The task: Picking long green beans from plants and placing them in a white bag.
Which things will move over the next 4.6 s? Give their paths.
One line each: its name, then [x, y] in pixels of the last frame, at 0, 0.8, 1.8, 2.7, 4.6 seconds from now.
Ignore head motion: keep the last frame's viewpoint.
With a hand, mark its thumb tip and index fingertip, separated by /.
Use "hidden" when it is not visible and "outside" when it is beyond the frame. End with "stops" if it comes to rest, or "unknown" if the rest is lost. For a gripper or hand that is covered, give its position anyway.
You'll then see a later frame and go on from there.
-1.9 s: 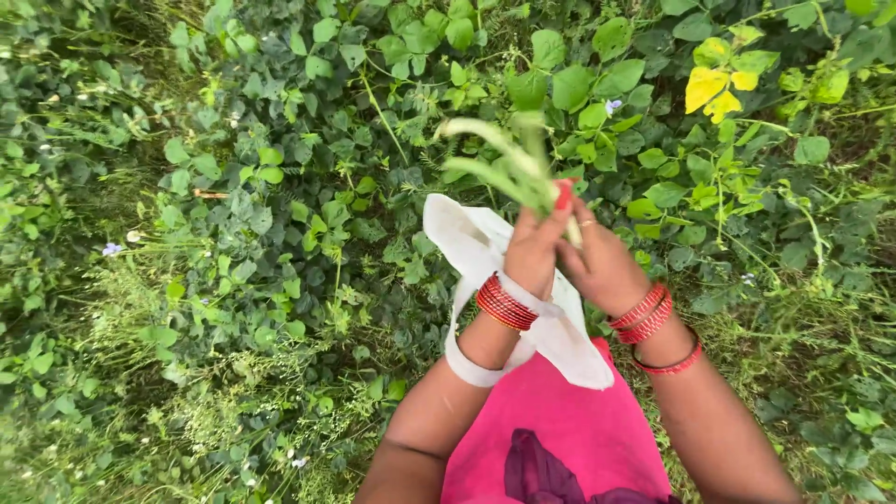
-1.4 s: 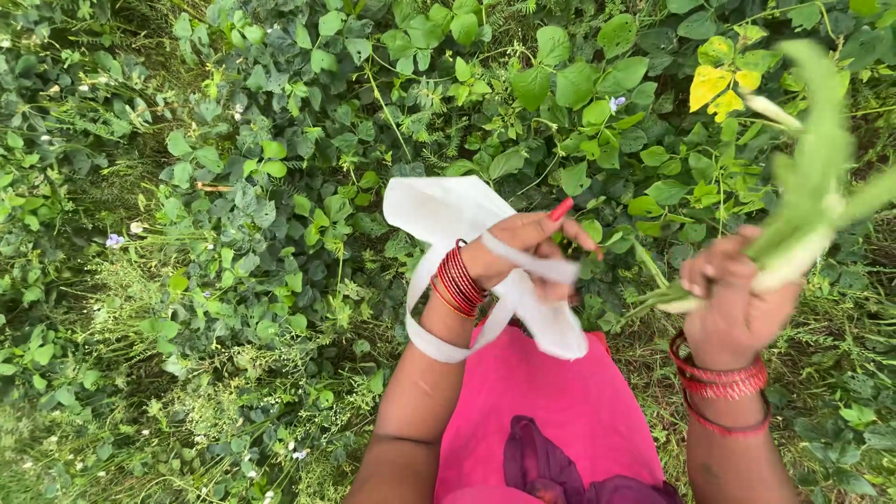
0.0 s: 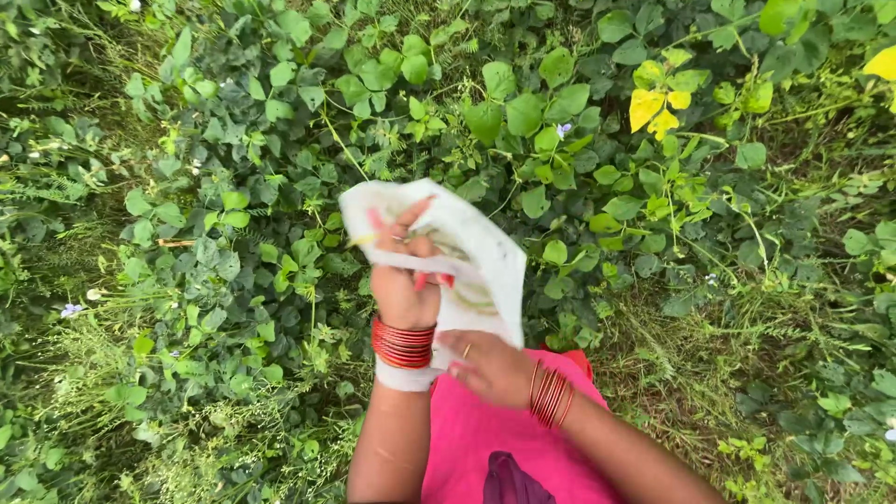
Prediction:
white cloth bag: [451, 266] [401, 304] [420, 339] [426, 332] [407, 320]
bunch of long green beans: [462, 280] [411, 301] hidden hidden hidden
left hand: [392, 222]/[436, 206] [313, 286]/[322, 285] [293, 330]/[311, 325] [301, 328]/[324, 316] [292, 334]/[314, 324]
right hand: [457, 369]/[442, 338] [509, 336]/[506, 340] [673, 323]/[686, 330] [628, 337]/[623, 333] [580, 151]/[581, 125]

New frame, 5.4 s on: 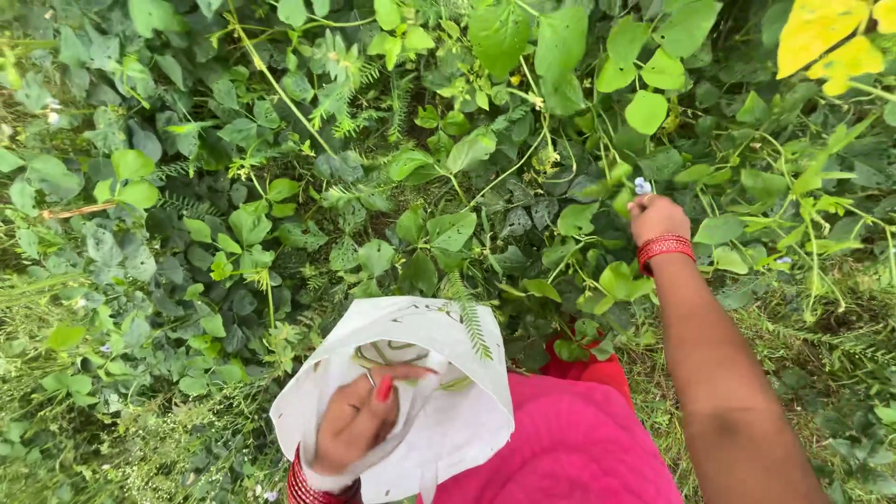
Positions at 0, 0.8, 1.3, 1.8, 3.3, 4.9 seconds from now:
white cloth bag: [406, 392] [406, 380] [483, 369] [320, 308] [308, 291] outside
bunch of long green beans: [399, 357] hidden hidden hidden [309, 296] outside
left hand: [382, 388]/[417, 371] [401, 394]/[436, 352] [324, 371]/[395, 370] [20, 446]/[80, 410] outside outside
right hand: [630, 206]/[636, 208] [814, 62]/[826, 43] [722, 242]/[729, 241] [709, 233]/[719, 233] [714, 207]/[711, 210] [761, 43]/[752, 39]

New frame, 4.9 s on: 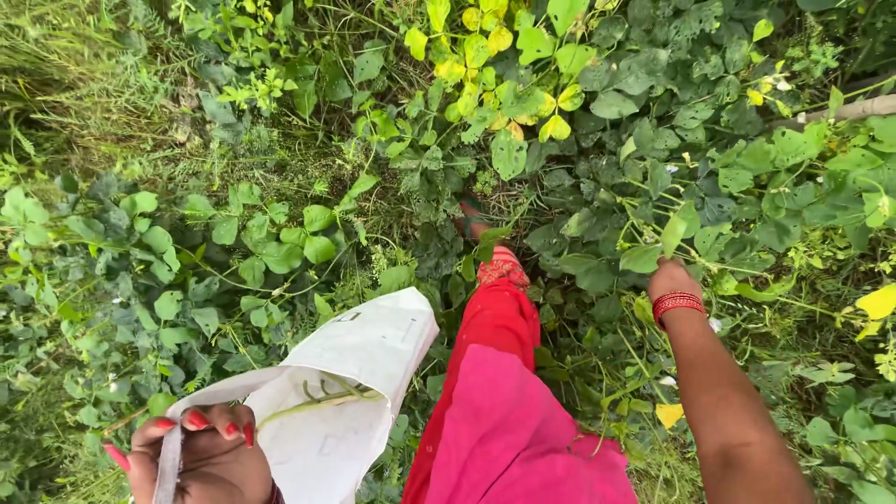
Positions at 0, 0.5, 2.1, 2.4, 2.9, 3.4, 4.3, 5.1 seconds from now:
white cloth bag: [340, 392] [355, 386] [357, 376] [340, 367] [371, 323] [378, 302] [379, 324] [253, 412]
bunch of long green beans: [322, 396] [329, 402] [353, 369] [339, 361] [365, 327] [368, 301] [373, 325] [297, 375]
thin green bean pod: hidden hidden hidden hidden hidden [563, 108] [565, 180] [542, 164]
left hand: [127, 464]/[176, 447] [121, 482]/[174, 466] [198, 478]/[236, 462] [192, 386]/[226, 368] [252, 336]/[236, 308] [256, 336]/[263, 314] [251, 358]/[258, 336] [176, 379]/[190, 313]
right hand: [663, 270]/[658, 261] [658, 295]/[663, 293] [661, 362]/[644, 337] [664, 326]/[652, 309] [610, 150]/[610, 133] [575, 124]/[573, 121] [573, 204]/[579, 205] [544, 179]/[541, 137]

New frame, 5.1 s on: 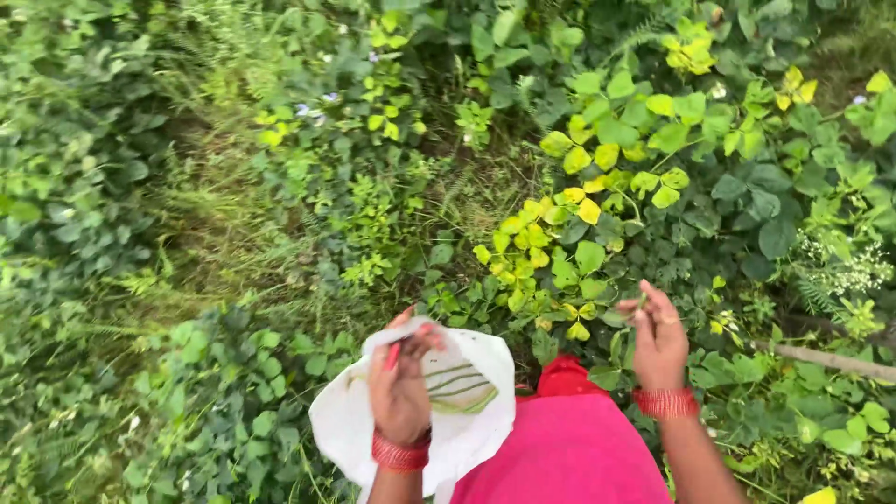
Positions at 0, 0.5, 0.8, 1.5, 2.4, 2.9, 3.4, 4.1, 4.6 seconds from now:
white cloth bag: [420, 406] [425, 478] [386, 470] outside [363, 465] [355, 484] outside outside outside
bunch of long green beans: [459, 388] [441, 456] [417, 443] [312, 477] [375, 458] [372, 471] outside outside outside
thin green bean pod: [637, 304] [469, 438] hidden hidden hidden hidden hidden hidden hidden
left hand: [387, 361]/[402, 323] [453, 404]/[467, 356] [358, 401]/[374, 363] [179, 489]/[170, 444] [277, 405]/[244, 380] [238, 412]/[201, 389] [162, 491]/[134, 478] outside outside
right hand: [636, 315]/[640, 287] [498, 445]/[474, 428] [495, 479]/[464, 473] [692, 403]/[681, 395] [692, 438]/[688, 431] [687, 449]/[684, 444] [726, 446]/[719, 443] [705, 465]/[705, 457] outside

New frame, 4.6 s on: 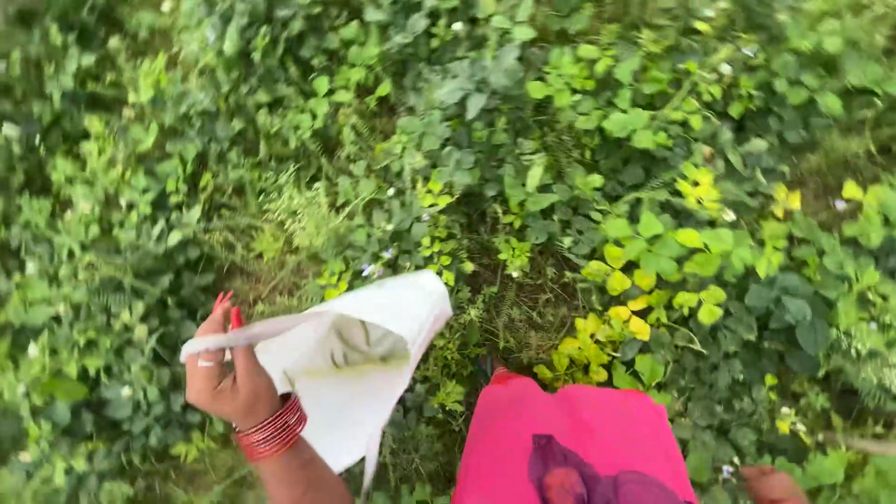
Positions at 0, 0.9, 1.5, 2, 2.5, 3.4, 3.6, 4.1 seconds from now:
white cloth bag: [350, 364] [387, 346] [407, 381] [395, 440] [382, 503] [493, 398] [511, 403] [497, 420]
bunch of long green beans: [357, 347] [387, 343] hidden hidden hidden hidden [477, 404] hidden
a few long green bean pods: hidden hidden hidden hidden [575, 372] hidden hidden [617, 332]
left hand: [233, 319]/[220, 304] [306, 305]/[295, 293] [249, 352]/[243, 343] unknown
right hand: [737, 460]/[737, 468] [672, 373]/[667, 369] [564, 351]/[562, 350] [551, 370]/[550, 355] [565, 318]/[568, 326] [553, 305]/[555, 308] [556, 302]/[556, 304] [560, 311]/[567, 311]

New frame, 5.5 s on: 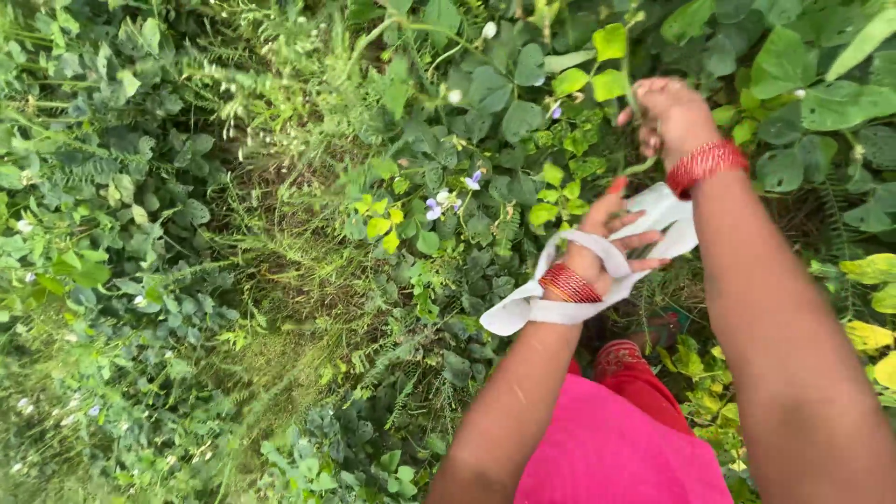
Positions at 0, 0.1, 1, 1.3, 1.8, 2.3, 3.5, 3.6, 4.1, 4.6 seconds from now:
white cloth bag: [588, 269] [585, 274] [598, 247] [575, 258] [561, 246] [588, 220] [667, 372] [684, 388] [731, 382] [668, 345]
bunch of long green beans: hidden hidden hidden hidden hidden hidden [700, 370] [711, 379] [734, 374] [662, 337]
a few long green bean pods: [633, 101] [625, 97] [665, 131] [634, 164] [658, 209] [641, 249] outside [727, 464] [754, 374] [553, 393]
left hand: [612, 194]/[630, 194] [596, 188]/[622, 197] [617, 197]/[628, 201] [592, 213]/[592, 214] [617, 195]/[608, 207] [597, 156]/[602, 169] [795, 410]/[853, 378] [810, 450]/[875, 421] [784, 478]/[847, 460] [709, 402]/[788, 398]
right hand: [645, 95]/[645, 88] [640, 120]/[637, 117] [658, 219]/[668, 209] [615, 222]/[610, 208] [612, 222]/[620, 223] [653, 249]/[653, 239] outside [813, 488]/[808, 480] [862, 403]/[859, 407] [597, 319]/[606, 291]

